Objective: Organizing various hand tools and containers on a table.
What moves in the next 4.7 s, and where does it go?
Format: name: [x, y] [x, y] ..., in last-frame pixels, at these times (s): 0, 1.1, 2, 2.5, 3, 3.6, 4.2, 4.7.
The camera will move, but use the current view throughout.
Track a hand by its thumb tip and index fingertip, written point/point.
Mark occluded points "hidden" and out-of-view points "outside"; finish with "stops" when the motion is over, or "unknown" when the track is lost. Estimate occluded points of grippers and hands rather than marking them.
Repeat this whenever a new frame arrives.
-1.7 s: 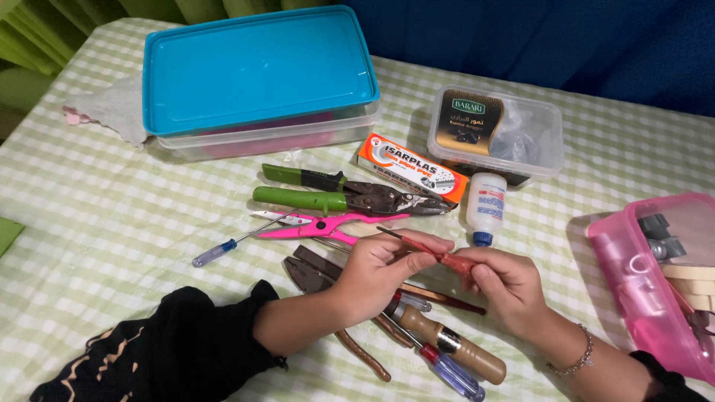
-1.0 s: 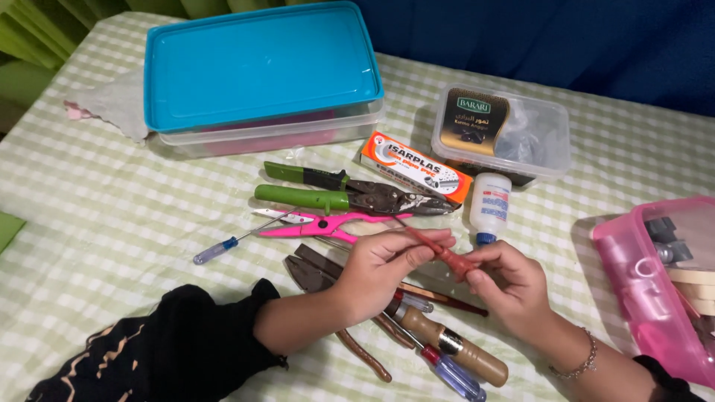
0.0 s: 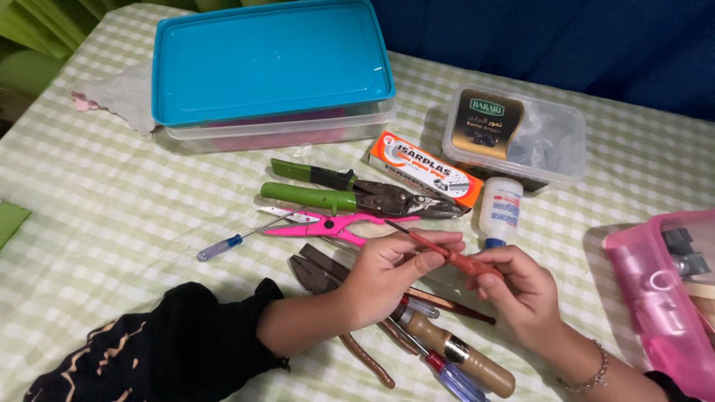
red screwdriver: [451, 256] [452, 264] [449, 273] [455, 270] [471, 254] outside outside [702, 327]
left hand: [438, 256]/[455, 240] [442, 264]/[462, 257] [450, 281]/[455, 271] [450, 273]/[461, 265] [450, 277]/[464, 245] [471, 398]/[503, 356] [473, 379]/[490, 354] [469, 362]/[490, 338]
right hand: [485, 279]/[477, 262] [465, 292]/[465, 266] [450, 318]/[451, 272] [461, 301]/[457, 273] [478, 286]/[487, 255] outside outside [713, 348]/outside

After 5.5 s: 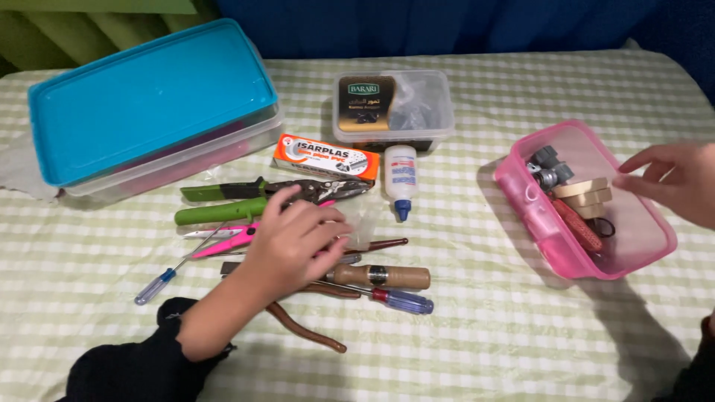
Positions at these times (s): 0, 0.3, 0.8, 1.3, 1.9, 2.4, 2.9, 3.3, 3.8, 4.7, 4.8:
pink plastic container: [583, 203] [578, 200] [521, 222] [496, 233] [564, 233] stops
left hand: [344, 239]/[345, 231] [302, 207]/[301, 197] [192, 231]/[180, 197] [164, 308]/[125, 280] [257, 312]/[251, 280] [287, 319]/[283, 279] [279, 314]/[284, 281] [281, 309]/[284, 281] [281, 307]/[279, 286] [124, 211]/[92, 187] [123, 209]/[84, 177]
right hand: [619, 188]/[621, 171] [607, 198]/[595, 174] [541, 196]/[527, 178] [521, 197]/[501, 189] [510, 202]/[515, 171] [368, 282]/[362, 264] [391, 249]/[406, 238] [417, 261]/[445, 265] [399, 321]/[409, 297] [205, 142]/[182, 111] [209, 132]/[188, 114]

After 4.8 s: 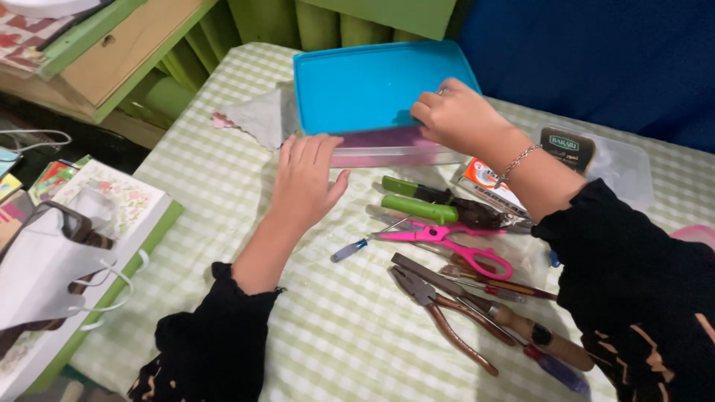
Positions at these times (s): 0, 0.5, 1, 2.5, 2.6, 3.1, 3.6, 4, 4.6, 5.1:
pink plastic container: [695, 237] [695, 237] [695, 237] [695, 237] [695, 237] [695, 237] [695, 237] [695, 237] outside outside
pink plastic lid: [382, 145] [382, 145] [375, 139] outside outside outside outside outside outside outside
blue plastic lid: [385, 87] [417, 74] [468, 81] [399, 109] stops
left hand: [346, 173]/[338, 140] [340, 145]/[329, 145] [349, 144]/[341, 92] outside [693, 349]/outside [700, 256]/[695, 242] [685, 257]/[682, 242] [683, 275]/[657, 260] outside [674, 341]/outside
right hand: [423, 136]/[418, 118] [480, 105]/[487, 94] [535, 121]/[545, 111] outside outside outside outside outside outside outside

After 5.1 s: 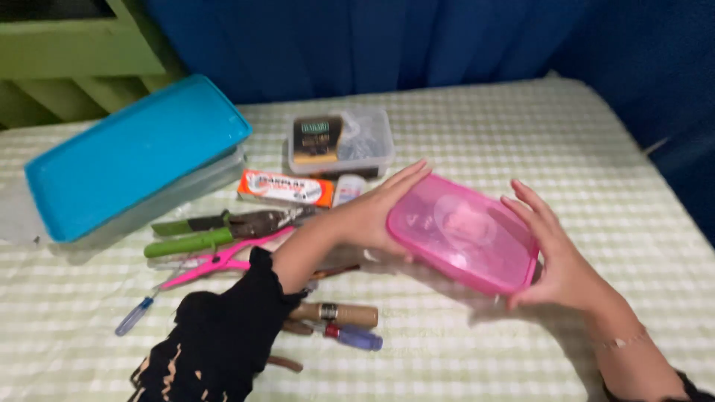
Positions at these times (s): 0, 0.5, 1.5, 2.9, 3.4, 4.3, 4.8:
pink plastic container: [463, 243] [460, 233] outside [4, 314] stops
pink plastic lid: [464, 231] [460, 218] outside outside stops
blue plastic lid: [137, 157] [137, 157] [137, 157] [137, 157] [111, 141] [369, 203] [394, 93]
large clear plastic container: [154, 199] [154, 199] [154, 199] [154, 199] [132, 182] [440, 297] [531, 197]
left hand: [408, 268]/[426, 167] [398, 270]/[401, 175] outside [101, 232]/[87, 214] [110, 217]/[106, 205] [320, 301]/[321, 288] [264, 172]/[275, 167]
right hand: [504, 311]/[504, 202] [514, 286]/[534, 180] unknown

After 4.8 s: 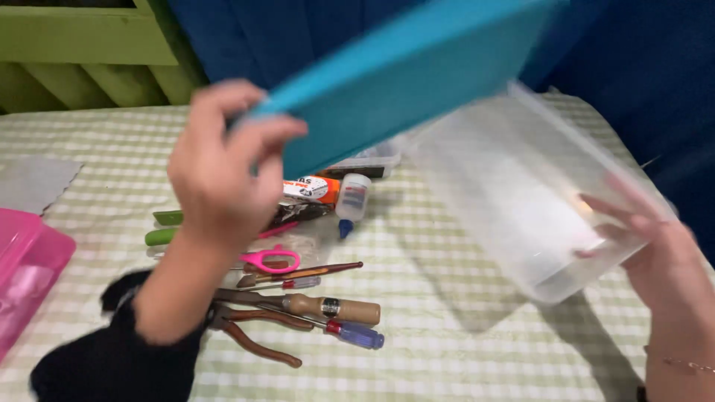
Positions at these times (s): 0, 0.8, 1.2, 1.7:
blue plastic lid: [402, 78] [355, 109] [372, 135] [381, 131]
large clear plastic container: [534, 192] [514, 215] [520, 220] [546, 247]
left hand: [279, 139]/[289, 131] [306, 106]/[296, 77] [336, 100]/[345, 91] [365, 173]/[360, 133]
right hand: [635, 219]/[604, 181] [588, 262]/[578, 248] [592, 271]/[579, 254] [626, 291]/[649, 305]

